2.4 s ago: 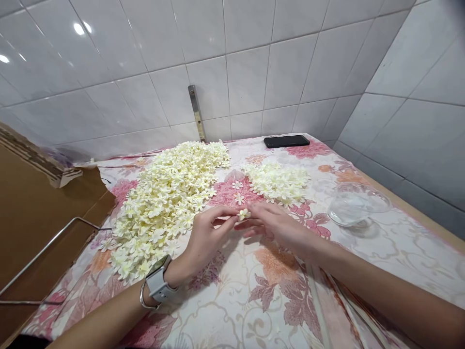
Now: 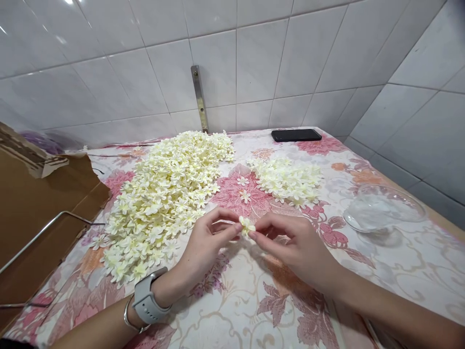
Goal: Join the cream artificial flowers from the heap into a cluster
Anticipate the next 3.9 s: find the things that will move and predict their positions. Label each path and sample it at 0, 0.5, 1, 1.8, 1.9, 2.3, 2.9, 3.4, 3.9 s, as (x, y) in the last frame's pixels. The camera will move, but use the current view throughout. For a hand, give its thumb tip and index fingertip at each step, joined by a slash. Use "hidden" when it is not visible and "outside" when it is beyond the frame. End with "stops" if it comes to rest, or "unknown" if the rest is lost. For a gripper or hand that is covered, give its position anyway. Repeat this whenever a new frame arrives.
left hand: (246, 226)/(240, 221) (256, 238)/(260, 239) (253, 241)/(253, 241) (254, 239)/(256, 242) (255, 240)/(257, 242) (256, 239)/(258, 241) (249, 232)/(250, 239) (256, 240)/(259, 242) (252, 236)/(249, 242)
right hand: (252, 234)/(254, 243) (251, 236)/(250, 233) (255, 226)/(253, 235) (254, 232)/(250, 238) (257, 230)/(252, 238) (257, 230)/(250, 238) (268, 210)/(259, 215) (258, 227)/(254, 239) (275, 196)/(266, 194)

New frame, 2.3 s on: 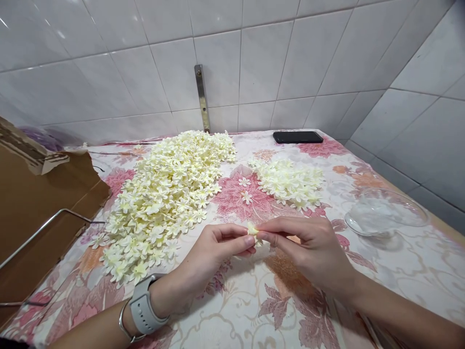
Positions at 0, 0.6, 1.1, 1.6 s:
left hand: (260, 240)/(262, 243) (253, 234)/(254, 240) (260, 241)/(262, 244) (256, 237)/(252, 244)
right hand: (261, 231)/(254, 240) (272, 212)/(263, 216) (262, 229)/(258, 241) (280, 197)/(270, 195)

